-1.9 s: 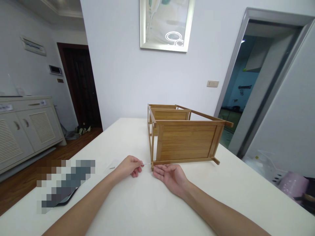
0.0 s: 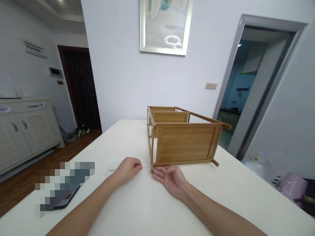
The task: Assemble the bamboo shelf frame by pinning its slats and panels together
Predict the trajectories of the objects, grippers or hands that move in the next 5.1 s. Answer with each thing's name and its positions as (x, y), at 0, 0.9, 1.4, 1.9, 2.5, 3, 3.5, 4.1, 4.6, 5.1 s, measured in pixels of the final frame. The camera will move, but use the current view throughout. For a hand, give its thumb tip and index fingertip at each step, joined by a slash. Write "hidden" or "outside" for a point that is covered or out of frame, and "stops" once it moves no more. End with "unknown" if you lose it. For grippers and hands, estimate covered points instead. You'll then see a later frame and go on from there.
small metal hex key: (145, 167) (144, 169) (140, 167) (142, 151) (143, 127) (146, 127) (146, 127) (146, 129) stops
left hand: (141, 166)/(141, 170) (141, 168)/(140, 172) (137, 167)/(136, 169) (141, 152)/(139, 156) (143, 124)/(137, 129) (146, 125)/(138, 128) (146, 125)/(138, 128) (145, 125)/(144, 127) (147, 124)/(145, 129) (148, 123)/(147, 129)

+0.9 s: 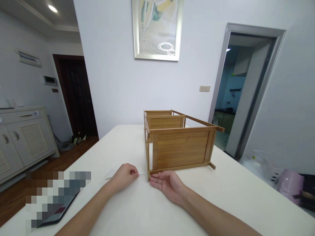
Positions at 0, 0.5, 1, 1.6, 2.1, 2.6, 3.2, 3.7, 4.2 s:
small metal hex key: (141, 174) (138, 173) (139, 156) (138, 133) (141, 132) (141, 133) (142, 134) stops
left hand: (138, 174)/(137, 178) (134, 173)/(133, 176) (137, 158)/(136, 162) (137, 130)/(132, 135) (140, 130)/(133, 134) (141, 130)/(133, 134) (140, 131)/(139, 133) (142, 129)/(141, 134) (143, 129)/(142, 134)

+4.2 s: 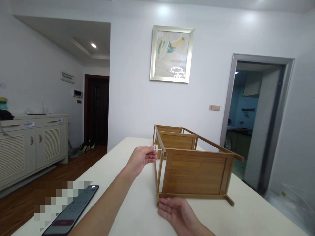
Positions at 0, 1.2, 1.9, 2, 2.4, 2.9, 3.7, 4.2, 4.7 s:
bamboo shelf frame: (189, 163) (189, 163) (186, 163) (186, 163) (186, 165) (164, 166) (169, 165) (184, 168) (179, 169)
small metal hex key: (156, 150) (157, 150) (147, 148) (149, 148) (154, 151) (131, 146) (136, 144) (144, 153) (153, 164)
left hand: (156, 146)/(154, 151) (155, 149)/(155, 150) (145, 145)/(144, 149) (147, 144)/(146, 149) (155, 148)/(153, 153) (131, 147)/(129, 150) (136, 145)/(134, 150) unknown
right hand: (169, 201)/(165, 199) (169, 201)/(164, 200) (166, 200)/(161, 198) (166, 201)/(161, 198) (161, 201)/(160, 197) (159, 211)/(158, 207) (213, 179)/(211, 171) (222, 200)/(220, 194) (199, 197)/(201, 193)

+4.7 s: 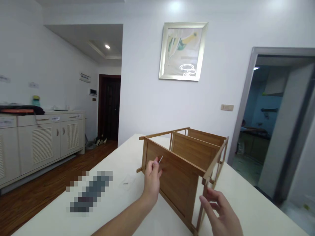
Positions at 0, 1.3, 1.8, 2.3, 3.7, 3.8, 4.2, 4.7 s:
bamboo shelf frame: (185, 168) (194, 169) (194, 169) (194, 169) (196, 169) stops
small metal hex key: (160, 161) hidden hidden (187, 185) (176, 177) stops

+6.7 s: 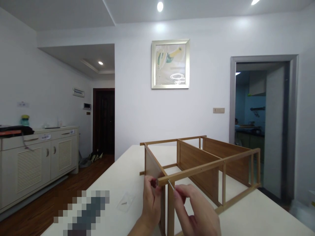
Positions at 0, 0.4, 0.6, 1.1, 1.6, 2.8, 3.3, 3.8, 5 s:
right hand: (178, 194)/(174, 191) (181, 194)/(175, 192) (182, 198)/(175, 195) (185, 206)/(180, 192) (177, 194)/(182, 212) (176, 205)/(170, 193) (179, 184)/(178, 181) (180, 200)/(180, 191) (176, 190)/(169, 203)

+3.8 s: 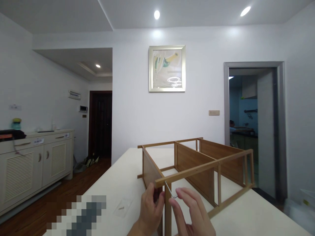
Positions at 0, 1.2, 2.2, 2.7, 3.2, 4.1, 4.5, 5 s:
small metal hex key: (170, 191) (169, 190) (168, 190) (166, 185) (166, 187) stops
right hand: (176, 201)/(176, 192) (173, 191)/(166, 204) (171, 200)/(168, 192) (170, 189)/(172, 203) (174, 195)/(171, 190) (177, 197)/(169, 192) (175, 192)/(170, 191) (173, 195)/(171, 193)

